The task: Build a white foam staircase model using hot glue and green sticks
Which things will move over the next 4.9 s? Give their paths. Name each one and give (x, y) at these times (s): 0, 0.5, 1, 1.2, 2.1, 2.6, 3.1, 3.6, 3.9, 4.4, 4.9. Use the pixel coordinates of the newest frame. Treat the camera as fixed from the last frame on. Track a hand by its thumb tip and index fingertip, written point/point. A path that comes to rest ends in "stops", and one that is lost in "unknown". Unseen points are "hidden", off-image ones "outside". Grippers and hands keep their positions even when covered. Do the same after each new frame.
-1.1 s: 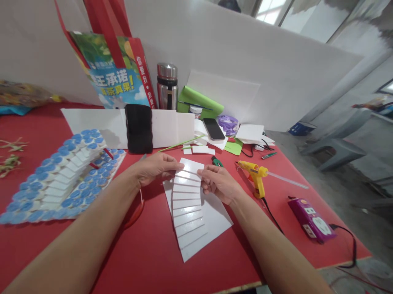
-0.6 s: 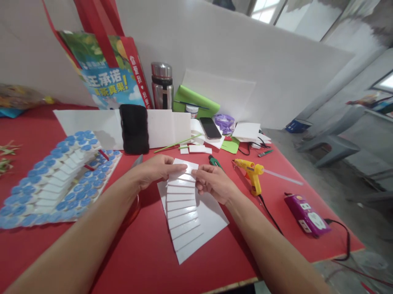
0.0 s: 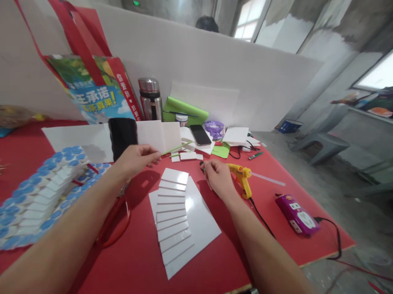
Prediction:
small white foam rectangle: (188, 156) (191, 155) (164, 144) (149, 158) (142, 157) (142, 161) (137, 160) (138, 161) (146, 166) (146, 161) (138, 158)
yellow hot glue gun: (243, 175) (243, 175) (243, 175) (243, 175) (243, 175) (240, 176) (228, 165) (207, 146) (215, 153) (218, 151) (215, 153)
left hand: (166, 155)/(163, 157) (189, 162)/(195, 155) (163, 150)/(170, 142) (146, 166)/(156, 152) (144, 165)/(143, 149) (127, 153)/(147, 153) (144, 169)/(144, 158) (148, 167)/(151, 160) (154, 171)/(146, 155) (150, 166)/(145, 159) (147, 163)/(144, 155)
right hand: (203, 162)/(202, 171) (203, 163)/(205, 174) (203, 161)/(202, 170) (199, 164)/(201, 174) (206, 191)/(216, 197) (236, 184)/(247, 191) unknown

